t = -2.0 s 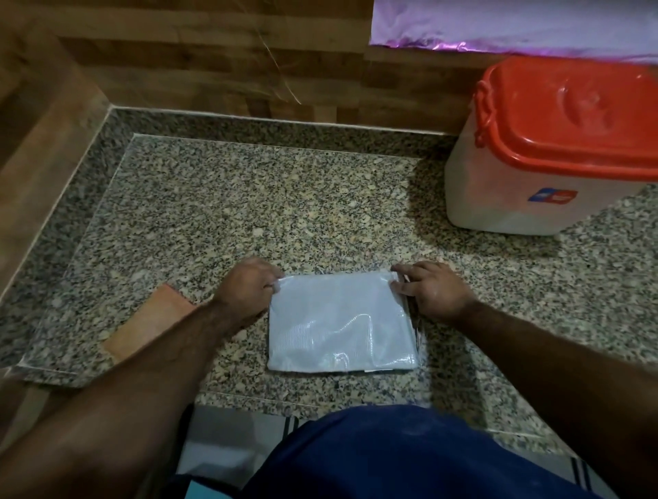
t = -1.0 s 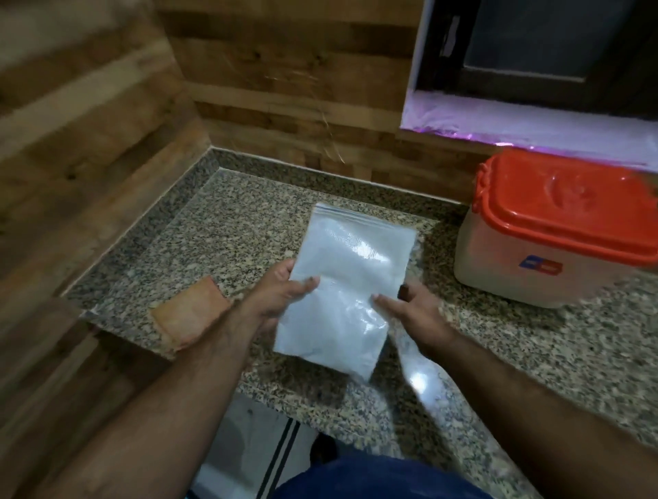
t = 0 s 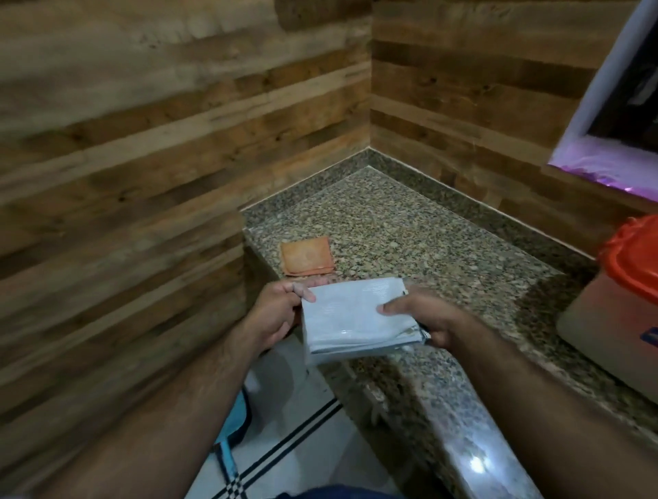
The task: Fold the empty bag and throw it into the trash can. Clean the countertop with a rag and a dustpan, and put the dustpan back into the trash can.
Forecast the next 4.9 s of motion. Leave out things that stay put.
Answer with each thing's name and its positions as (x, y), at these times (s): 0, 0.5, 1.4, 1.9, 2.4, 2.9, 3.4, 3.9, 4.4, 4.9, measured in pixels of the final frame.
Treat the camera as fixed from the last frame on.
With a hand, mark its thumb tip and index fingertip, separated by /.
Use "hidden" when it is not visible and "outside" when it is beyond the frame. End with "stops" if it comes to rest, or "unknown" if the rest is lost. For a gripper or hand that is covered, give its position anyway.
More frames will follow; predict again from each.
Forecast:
white plastic bag: (359, 317) (189, 375) (156, 430) (164, 435) (224, 399) (218, 400) (211, 404) (211, 404) hidden hidden
light blue dustpan: (232, 422) (232, 422) (232, 422) (234, 397) (287, 380) (277, 381) (242, 328) (350, 287) (439, 337) (507, 344)
orange rag: (306, 256) (306, 256) (306, 256) (306, 256) (306, 256) (306, 256) (306, 256) (306, 256) (311, 253) (371, 229)
left hand: (307, 311)/(314, 302) (183, 377)/(183, 365) (144, 442)/(145, 448) (157, 450)/(157, 454) (218, 405)/(217, 409) (218, 412)/(213, 413) (174, 343)/(181, 342) (228, 274)/(227, 279) (306, 272)/(302, 251) (379, 233)/(388, 226)
right hand: (381, 315)/(370, 303) (202, 358)/(200, 335) (206, 455)/(226, 445) (219, 424)/(226, 424) (268, 407)/(275, 412) (258, 409)/(262, 416) (209, 351)/(217, 373) (305, 311)/(306, 346) (411, 354)/(397, 392) (478, 349)/(460, 384)

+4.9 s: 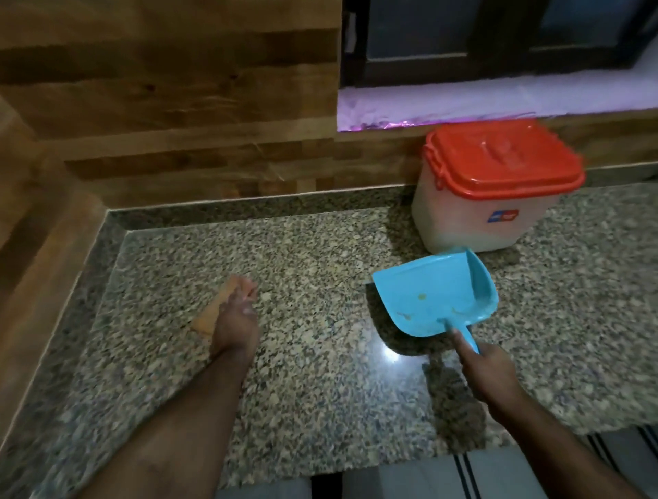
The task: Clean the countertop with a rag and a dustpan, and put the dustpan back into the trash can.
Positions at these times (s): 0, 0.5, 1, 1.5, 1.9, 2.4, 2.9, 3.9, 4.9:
light blue dustpan: (436, 295) (488, 312) (624, 407) outside outside outside outside outside outside
orange rag: (223, 306) (365, 255) (452, 344) (489, 386) (435, 375) (549, 420) (581, 429) (615, 459) outside
left hand: (244, 305)/(240, 286) (384, 267)/(386, 252) (472, 361)/(467, 338) (476, 375)/(496, 374) (432, 370)/(424, 359) (534, 428)/(542, 417) (542, 426)/(554, 412) (580, 464)/(583, 445) outside
right hand: (452, 328)/(469, 367) (512, 347)/(518, 392) (654, 456)/outside outside outside outside outside outside outside

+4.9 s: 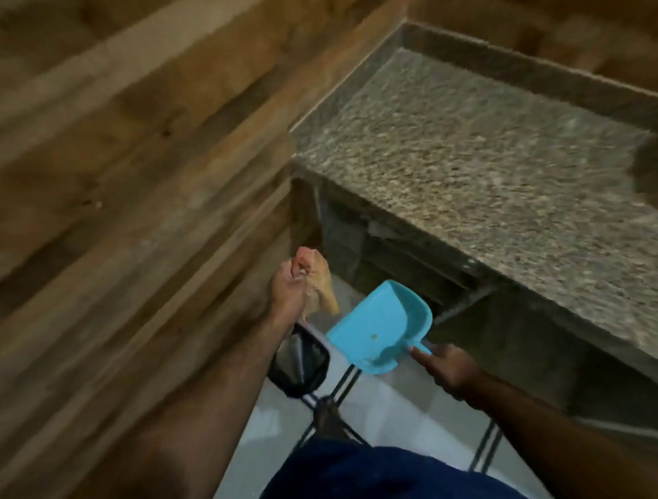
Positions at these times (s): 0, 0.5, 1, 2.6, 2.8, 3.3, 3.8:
light blue dustpan: (380, 328) (296, 355) (287, 352) (308, 357) stops
orange rag: (317, 280) (236, 362) (239, 377) (268, 357) (295, 321) (415, 206) (454, 190)
left hand: (305, 271)/(308, 263) (230, 353)/(232, 356) (236, 373)/(236, 374) (262, 346)/(267, 346) (276, 305)/(285, 310) (384, 186)/(394, 184) (423, 207)/(435, 198)
right hand: (407, 342)/(427, 376) (312, 362)/(321, 369) (297, 374)/(314, 380) (310, 352)/(316, 358) (304, 288)/(295, 305) (432, 200)/(433, 196) (474, 215)/(471, 208)

